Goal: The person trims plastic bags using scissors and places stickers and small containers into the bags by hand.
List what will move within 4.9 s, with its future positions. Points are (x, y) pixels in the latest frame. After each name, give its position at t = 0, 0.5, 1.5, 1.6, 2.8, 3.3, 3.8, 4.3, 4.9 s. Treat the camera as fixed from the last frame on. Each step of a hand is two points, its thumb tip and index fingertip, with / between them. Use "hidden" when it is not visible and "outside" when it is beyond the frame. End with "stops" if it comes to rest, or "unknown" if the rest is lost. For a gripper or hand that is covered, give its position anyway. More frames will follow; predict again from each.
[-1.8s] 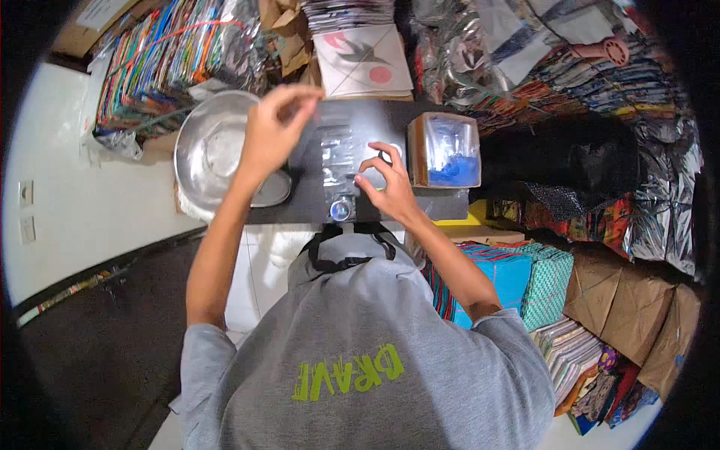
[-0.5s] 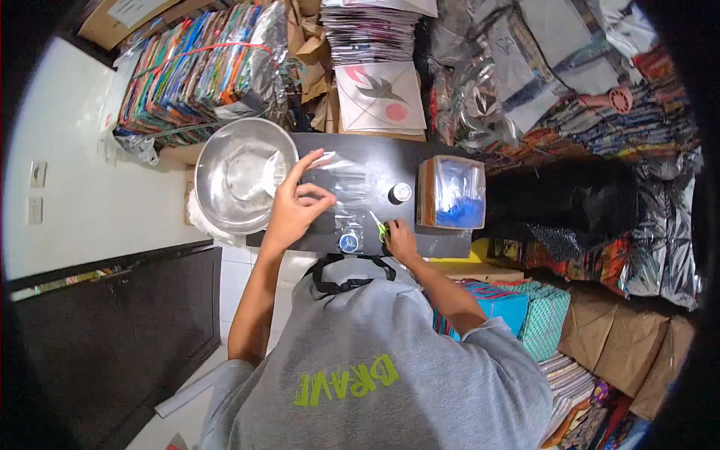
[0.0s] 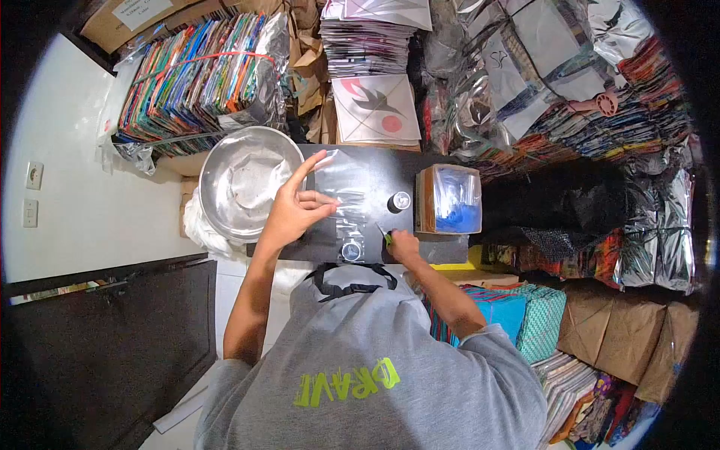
green-handled scissors: (386, 235) (418, 218) (404, 203) (406, 203) (388, 204) (380, 202) (371, 203) (365, 208) (355, 213)
left hand: (332, 209)/(323, 154) (339, 212)/(334, 155) (341, 211)/(334, 154) (342, 212)/(334, 155) (339, 215)/(331, 157) (339, 217)/(331, 154) (338, 217)/(329, 154) (341, 223)/(334, 160) (344, 225)/(337, 164)
right hand: (394, 242)/(397, 236) (423, 233)/(401, 214) (409, 216)/(388, 203) (411, 217)/(390, 204) (397, 213)/(376, 204) (389, 213)/(377, 206) (382, 216)/(374, 209) (377, 221)/(367, 213) (368, 225)/(356, 218)

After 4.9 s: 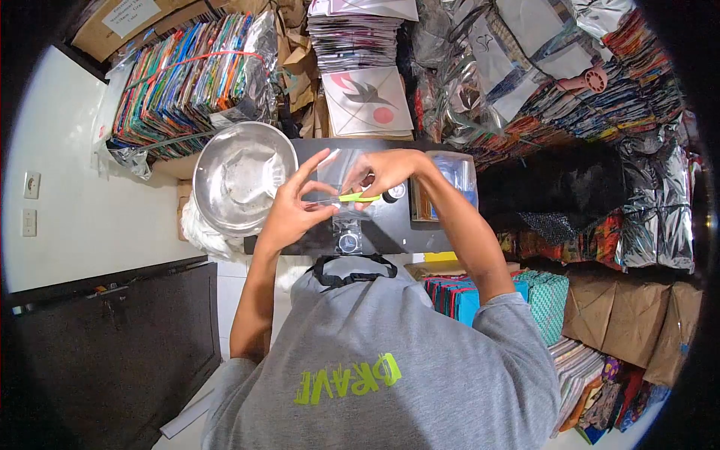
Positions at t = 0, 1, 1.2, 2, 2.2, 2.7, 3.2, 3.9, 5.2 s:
green-handled scissors: (347, 198) hidden hidden (383, 212) (383, 212) (383, 212) (383, 212) (383, 212) (374, 217)
clear plastic bag: (341, 177) (355, 209) (361, 221) (455, 178) (453, 175) (464, 171) (453, 173) (457, 173) (433, 177)
left hand: (336, 211)/(325, 150) (330, 250)/(335, 207) (333, 255)/(345, 217) (364, 228)/(361, 194) (365, 231)/(358, 198) (371, 221)/(366, 192) (358, 229)/(351, 201) (352, 222)/(346, 194) (319, 219)/(314, 175)
right hand: (360, 210)/(348, 204) (370, 198)/(362, 189) (366, 225)/(364, 218) (453, 183)/(452, 184) (452, 184)/(450, 182) (476, 175)/(476, 174) (450, 186)/(449, 183) (452, 178)/(460, 179) (377, 213)/(376, 202)

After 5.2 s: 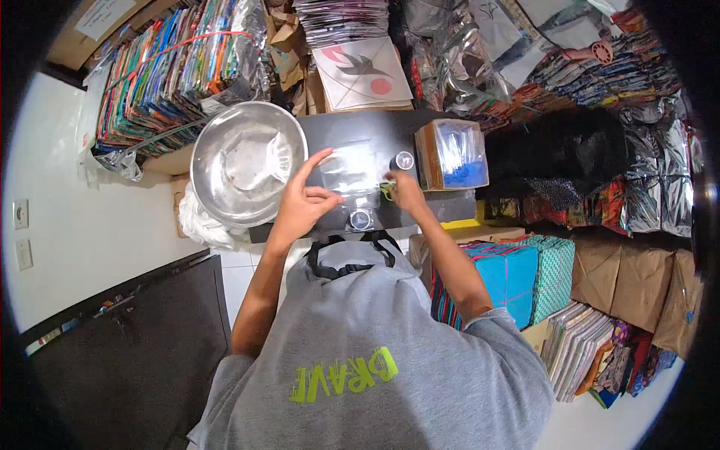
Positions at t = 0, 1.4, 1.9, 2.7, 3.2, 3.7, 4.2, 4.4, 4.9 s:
green-handled scissors: (385, 190) (437, 171) (432, 164) (425, 164) (416, 164) (408, 167) (399, 170) (392, 173) (381, 178)
clear plastic bag: (351, 169) (375, 159) (379, 156) (379, 156) (375, 157) (373, 158) (373, 160) stops
left hand: (338, 198)/(327, 152) (363, 187)/(352, 137) (368, 188)/(354, 135) (369, 186)/(355, 133) (364, 187)/(350, 134) (362, 188)/(350, 136) (361, 188)/(349, 135) (360, 189)/(350, 137) (362, 194)/(349, 139)
right hand: (388, 186)/(386, 175) (446, 187)/(425, 181) (443, 180)/(421, 173) (437, 178)/(418, 171) (426, 179)/(408, 172) (418, 182)/(403, 176) (409, 188)/(399, 180) (403, 190)/(397, 183) (394, 195)/(380, 183)

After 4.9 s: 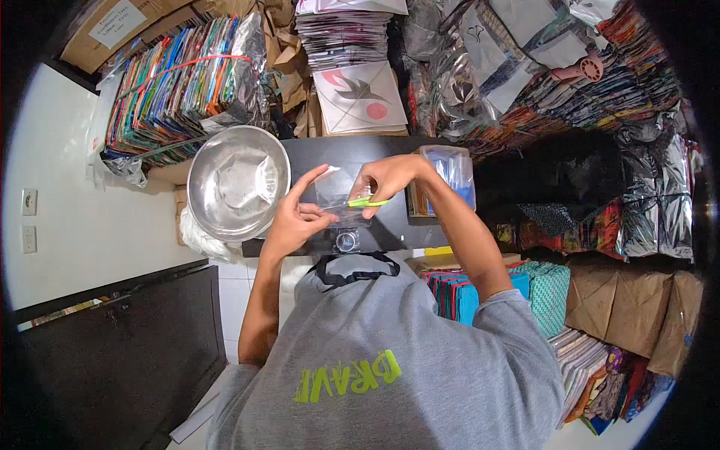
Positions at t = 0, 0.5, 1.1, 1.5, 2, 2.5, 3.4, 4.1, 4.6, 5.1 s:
green-handled scissors: (356, 204) (348, 209) (383, 221) (376, 224) stops
clear plastic bag: (340, 190) (339, 193) (345, 195) (368, 205) (418, 207) (460, 173) (459, 167) (469, 170) hidden hidden
clear plastic bag: hidden hidden hidden hidden hidden (380, 198) (380, 198) (363, 205) (339, 203) (338, 192)
left hand: (333, 219)/(323, 167) (333, 221)/(324, 170) (335, 227)/(326, 183) (349, 237)/(347, 196) (387, 243)/(393, 204) (381, 234)/(381, 199) (381, 238)/(380, 204) (355, 209)/(340, 185) (331, 225)/(323, 197) (322, 214)/(316, 177)
right hand: (364, 221)/(355, 209) (358, 227)/(355, 213) (393, 222)/(393, 220) (385, 188)/(381, 189) (414, 213)/(416, 206) (467, 186)/(467, 185) (457, 181)/(462, 174) (389, 228)/(382, 213) (348, 207)/(345, 183) (359, 182)/(365, 162)

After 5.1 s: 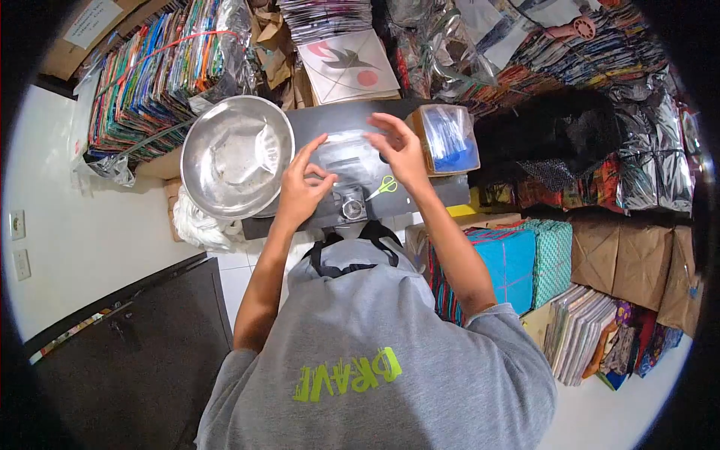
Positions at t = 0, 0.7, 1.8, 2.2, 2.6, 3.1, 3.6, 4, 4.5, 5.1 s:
green-handled scissors: (382, 188) (382, 188) (382, 188) (382, 188) (382, 188) (382, 188) (384, 191) (403, 183) (410, 158) (405, 158)
small cylindrical container with white top: (393, 149) (391, 149) (393, 140) (393, 138) (389, 133) (393, 142) stops
left hand: (334, 176)/(325, 137) (348, 172)/(333, 131) (353, 175)/(339, 134) (352, 175)/(337, 133) (348, 175)/(333, 133) (345, 179)/(329, 136) (341, 174)/(326, 133) (343, 170)/(331, 126) (347, 170)/(334, 125) (350, 168)/(337, 125)
right hand: (371, 138)/(374, 119) (395, 166)/(393, 143) (395, 135)/(379, 132) (393, 132)/(376, 128) (387, 134)/(381, 124) (384, 175)/(378, 164) (396, 190)/(390, 183) (413, 186)/(401, 179) (419, 162)/(400, 159) (416, 161)/(396, 158)

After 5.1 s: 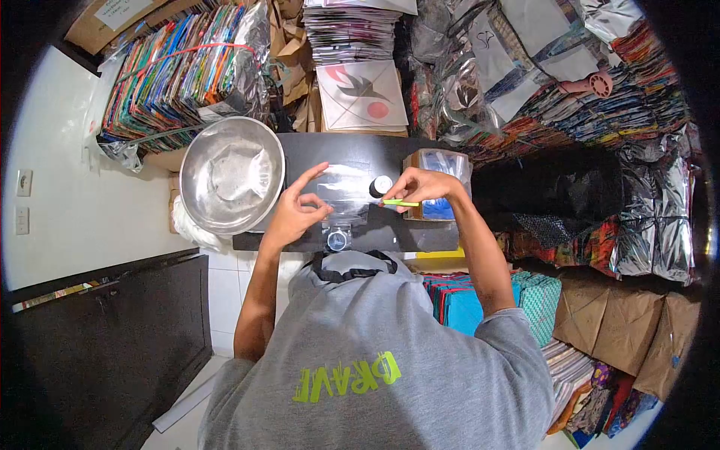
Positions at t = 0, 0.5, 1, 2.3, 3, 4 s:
green-handled scissors: (391, 202) (386, 202) (382, 204) (367, 204) (362, 208) (348, 213)
right hand: (398, 210)/(381, 202) (395, 211)/(377, 204) (389, 214)/(372, 208) (376, 214)/(360, 206) (369, 217)/(356, 211) (358, 222)/(345, 213)

